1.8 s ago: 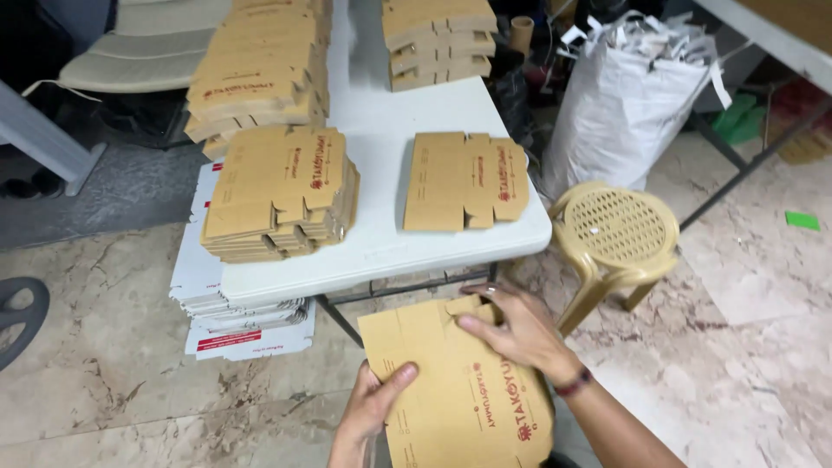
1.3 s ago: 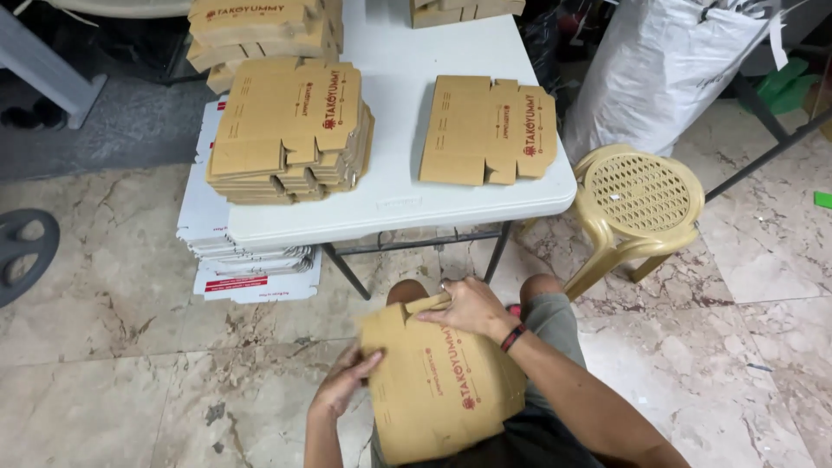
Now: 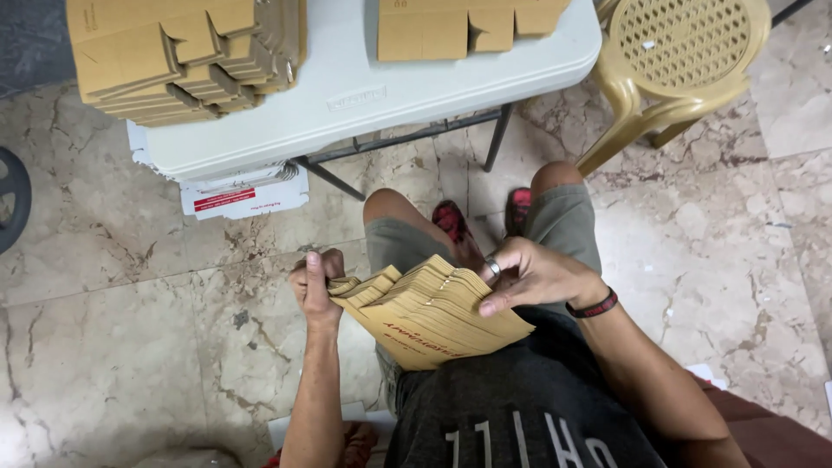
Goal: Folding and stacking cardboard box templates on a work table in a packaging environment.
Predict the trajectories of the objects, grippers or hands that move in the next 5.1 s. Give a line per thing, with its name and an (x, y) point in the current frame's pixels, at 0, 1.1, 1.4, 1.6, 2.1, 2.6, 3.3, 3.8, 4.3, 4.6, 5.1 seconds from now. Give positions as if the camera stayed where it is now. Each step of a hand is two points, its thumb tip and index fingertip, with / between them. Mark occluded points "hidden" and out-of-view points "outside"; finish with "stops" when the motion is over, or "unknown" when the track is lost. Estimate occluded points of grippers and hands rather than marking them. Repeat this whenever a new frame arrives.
left hand: (308, 253)/(334, 292) (299, 269)/(327, 307) (300, 268)/(327, 305) (301, 266)/(327, 305) (307, 265)/(332, 302) (307, 263)/(332, 301) (310, 261)/(334, 300) (315, 257)/(335, 296) stops
right hand: (471, 320)/(473, 310) (470, 327)/(435, 289) (460, 322)/(433, 293) (461, 321)/(435, 294) (462, 291)/(433, 293) (463, 324)/(433, 294) (468, 297)/(437, 268) (459, 286)/(431, 285) (459, 314)/(433, 282) (455, 287)/(427, 268) (449, 319)/(423, 281)

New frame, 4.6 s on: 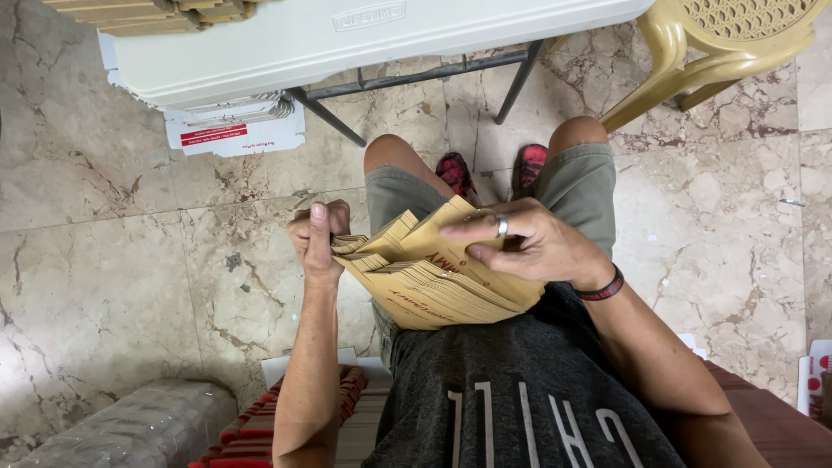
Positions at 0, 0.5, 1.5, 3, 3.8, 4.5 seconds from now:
bundle of brown box templates: (435, 269) (435, 266) (467, 267) outside outside outside
left hand: (316, 209)/(338, 251) (318, 207)/(340, 249) (401, 265)/(386, 210) outside outside outside
right hand: (474, 254)/(445, 233) (465, 290)/(440, 246) (518, 248)/(506, 229) outside outside outside

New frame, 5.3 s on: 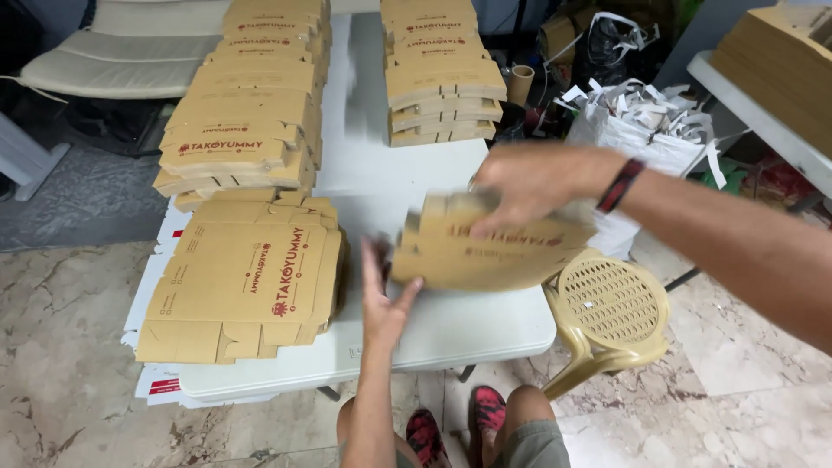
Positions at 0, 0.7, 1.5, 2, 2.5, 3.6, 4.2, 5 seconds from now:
bundle of brown box templates: (491, 243) (478, 258) (478, 222) (468, 215) stops
thick bundle of brown box templates: (242, 277) (242, 277) (242, 277) (242, 277) (242, 277) (252, 254) (273, 243) (300, 229)
left hand: (423, 278)/(364, 237) (411, 229)/(400, 215) (428, 177)/(393, 176) (415, 177)/(385, 176) (455, 194)/(416, 159) (209, 257)/(161, 251) (241, 262)/(201, 249) (174, 253)/(109, 215)
right hand: (472, 250)/(507, 216) (529, 271)/(518, 305) (533, 207)/(531, 220) (520, 202)/(522, 210) (548, 187)/(553, 191) (315, 223)/(350, 227) (303, 236)/(340, 224) (320, 201)/(335, 198)

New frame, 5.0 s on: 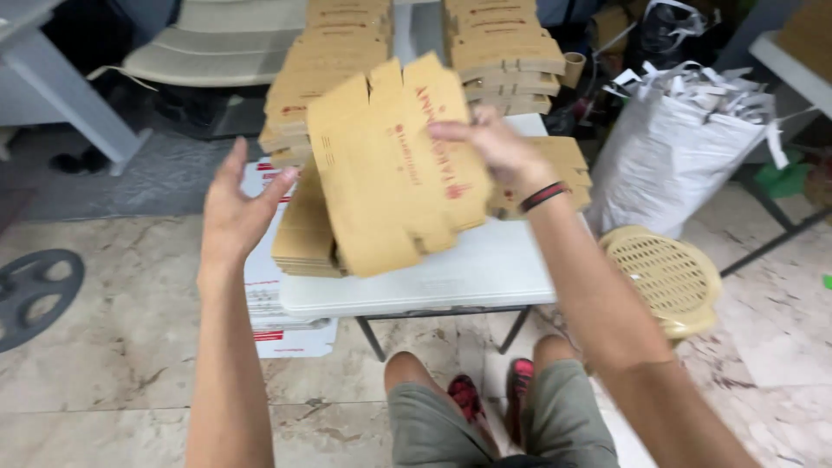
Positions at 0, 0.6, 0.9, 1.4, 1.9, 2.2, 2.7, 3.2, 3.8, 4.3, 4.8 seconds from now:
thick bundle of brown box templates: (397, 162) (544, 226) (541, 227) (540, 231) (544, 230) (540, 231) (546, 236) (521, 234) (522, 230) (528, 239) (528, 317)
left hand: (300, 177)/(251, 146) (484, 243)/(462, 185) (501, 249)/(471, 188) (494, 250)/(477, 199) (495, 250)/(482, 210) (493, 247)/(479, 204) (500, 253)/(471, 200) (493, 257)/(456, 217) (481, 263)/(454, 226) (483, 266)/(444, 223) (508, 322)/(506, 320)
right hand: (420, 133)/(426, 137) (545, 220)/(553, 188) (577, 226)/(581, 164) (725, 120)/(673, 151) (692, 116)/(665, 79) (530, 226)/(528, 183) (544, 238)/(561, 218) (524, 227)/(530, 197) (571, 216)/(557, 174) (534, 243)/(551, 220) (575, 298)/(618, 328)

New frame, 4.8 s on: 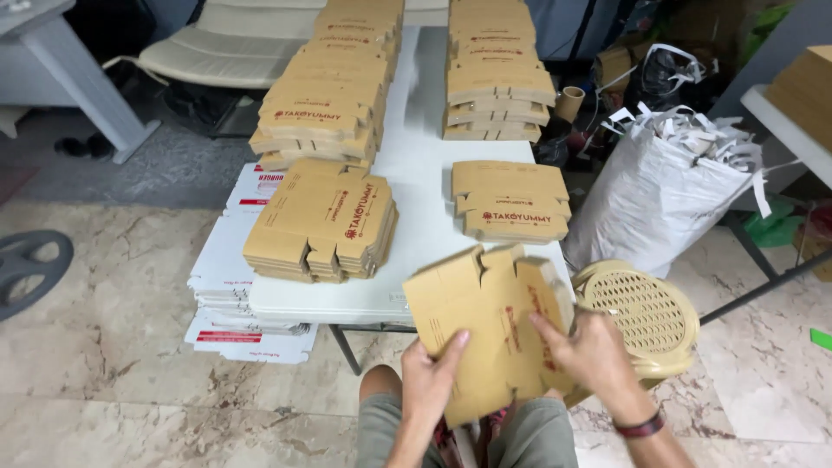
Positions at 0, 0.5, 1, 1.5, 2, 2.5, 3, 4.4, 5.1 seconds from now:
thick bundle of brown box templates: (489, 331) (465, 440) (431, 464) outside outside outside outside outside outside
left hand: (463, 333)/(464, 331) (437, 420)/(439, 415) (382, 456)/(390, 435) (386, 385)/(389, 426) (382, 394)/(381, 373) (369, 388)/(363, 414) (346, 401)/(349, 448) (327, 426)/outside (330, 424)/outside
right hand: (532, 316)/(570, 350) (508, 392)/(520, 381) (429, 399)/(447, 388) (402, 452)/(426, 412) (391, 444)/(419, 422) (384, 449)/(409, 431) (468, 404)/(450, 371) outside/(462, 454) outside

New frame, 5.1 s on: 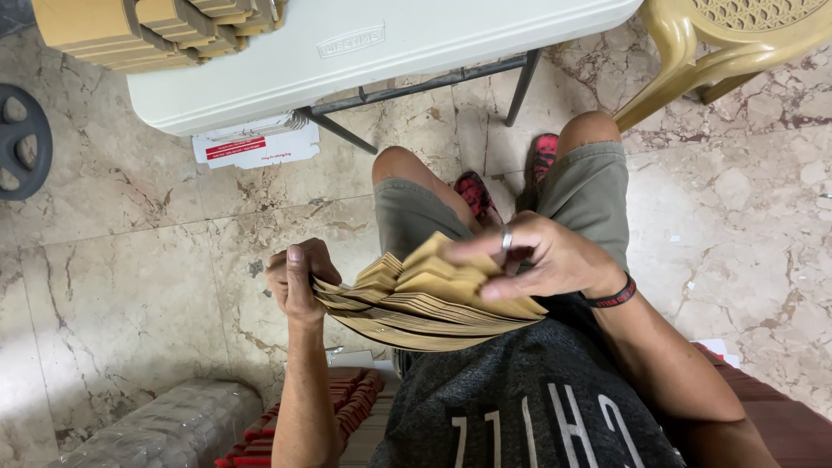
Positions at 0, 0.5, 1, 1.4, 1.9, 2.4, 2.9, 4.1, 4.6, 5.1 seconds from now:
thick bundle of brown box templates: (426, 299) (428, 293) (410, 266) (394, 260) (394, 273) stops
left hand: (296, 249)/(334, 287) (303, 241)/(337, 284) (294, 227)/(320, 269) (279, 226)/(306, 263) (269, 244)/(301, 279) (275, 237)/(305, 273) (281, 232)/(310, 271) stops
right hand: (481, 310)/(453, 282) (486, 316)/(451, 277) (441, 244)/(412, 235) (420, 256)/(402, 235) (426, 266)/(404, 246) (425, 268)/(401, 247) (421, 292)/(389, 249) (421, 299)/(384, 250) (424, 283)/(387, 242) (421, 316)/(393, 256)

